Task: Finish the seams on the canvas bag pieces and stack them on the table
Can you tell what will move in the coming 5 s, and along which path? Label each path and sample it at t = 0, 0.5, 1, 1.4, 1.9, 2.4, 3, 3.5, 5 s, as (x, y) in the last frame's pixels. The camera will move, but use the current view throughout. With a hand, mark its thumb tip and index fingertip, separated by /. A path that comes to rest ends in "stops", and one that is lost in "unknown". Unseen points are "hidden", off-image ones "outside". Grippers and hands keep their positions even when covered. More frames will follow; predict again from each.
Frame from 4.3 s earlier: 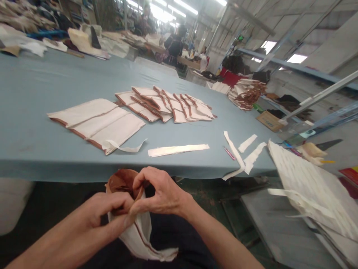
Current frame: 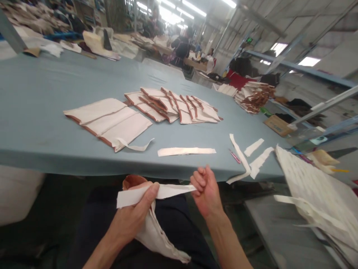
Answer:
cream canvas bag with brown lining: hidden (159, 235) (147, 234) (138, 233) (131, 234) (122, 241) (135, 228) (138, 223) (139, 226)
wide white fabric strip: (156, 193) (157, 203) (169, 192) (157, 196) (147, 214) (139, 228) (156, 229) (154, 214) (158, 213)
right hand: (202, 161)/(202, 174) (155, 206)/(154, 203) (167, 187)/(167, 191) (157, 190)/(158, 197) (144, 207)/(148, 216) (136, 222)/(142, 230) (152, 219)/(158, 229) (149, 208)/(152, 216) (148, 203)/(150, 212)

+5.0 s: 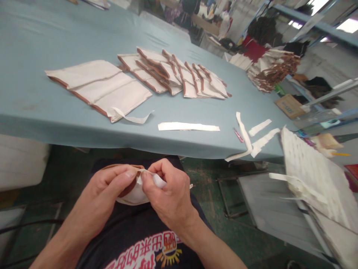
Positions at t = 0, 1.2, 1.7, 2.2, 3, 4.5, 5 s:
cream canvas bag with brown lining: (136, 191) (137, 186) (137, 187) (138, 201) (146, 199) (142, 200) (142, 197)
wide white fabric strip: (155, 180) (152, 182) (145, 182) (151, 210) (150, 217) (151, 218) (158, 215)
left hand: (138, 170)/(137, 187) (147, 175)/(140, 187) (140, 175)/(141, 179) (138, 179)/(131, 188) (133, 183)/(127, 199) (135, 188)/(132, 191) unknown
right hand: (145, 171)/(147, 179) (148, 176)/(145, 178) (147, 178)/(144, 178) (144, 180)/(135, 168) (144, 176)/(150, 184) (143, 192)/(144, 192) (143, 188)/(150, 189)

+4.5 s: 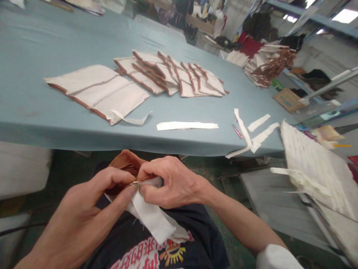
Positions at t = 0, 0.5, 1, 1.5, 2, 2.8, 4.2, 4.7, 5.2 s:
cream canvas bag with brown lining: (143, 198) (142, 195) (149, 193) (148, 194) (150, 199) (150, 201) (174, 203) (175, 194) (157, 169)
wide white fabric strip: (152, 215) (159, 211) (163, 216) (162, 220) (154, 223) (147, 225) (156, 167) (153, 154) (159, 153)
right hand: (144, 190)/(145, 191) (144, 186)/(150, 187) (155, 191)/(156, 192) (153, 196)/(156, 201) (150, 195)/(156, 200) (161, 194)/(159, 198) (171, 174)/(171, 159) (172, 159)/(173, 161) (182, 160)/(176, 161)

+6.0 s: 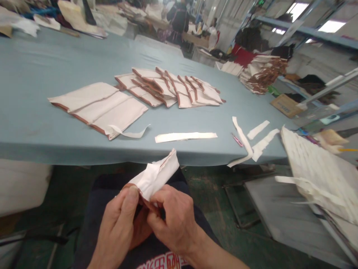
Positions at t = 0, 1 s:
cream canvas bag with brown lining: (151, 183) (142, 213)
wide white fabric strip: (148, 176) (140, 200)
left hand: (136, 186)/(139, 209) (129, 181)/(129, 204)
right hand: (159, 203)/(151, 208) (153, 207)/(158, 215)

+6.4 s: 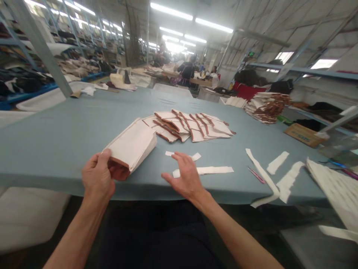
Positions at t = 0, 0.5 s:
flat canvas bag pieces with brown trim: (131, 147) (132, 182)
left hand: (109, 147)/(109, 147) (117, 168)/(107, 185)
right hand: (162, 173)/(169, 156) (149, 185)/(141, 186)

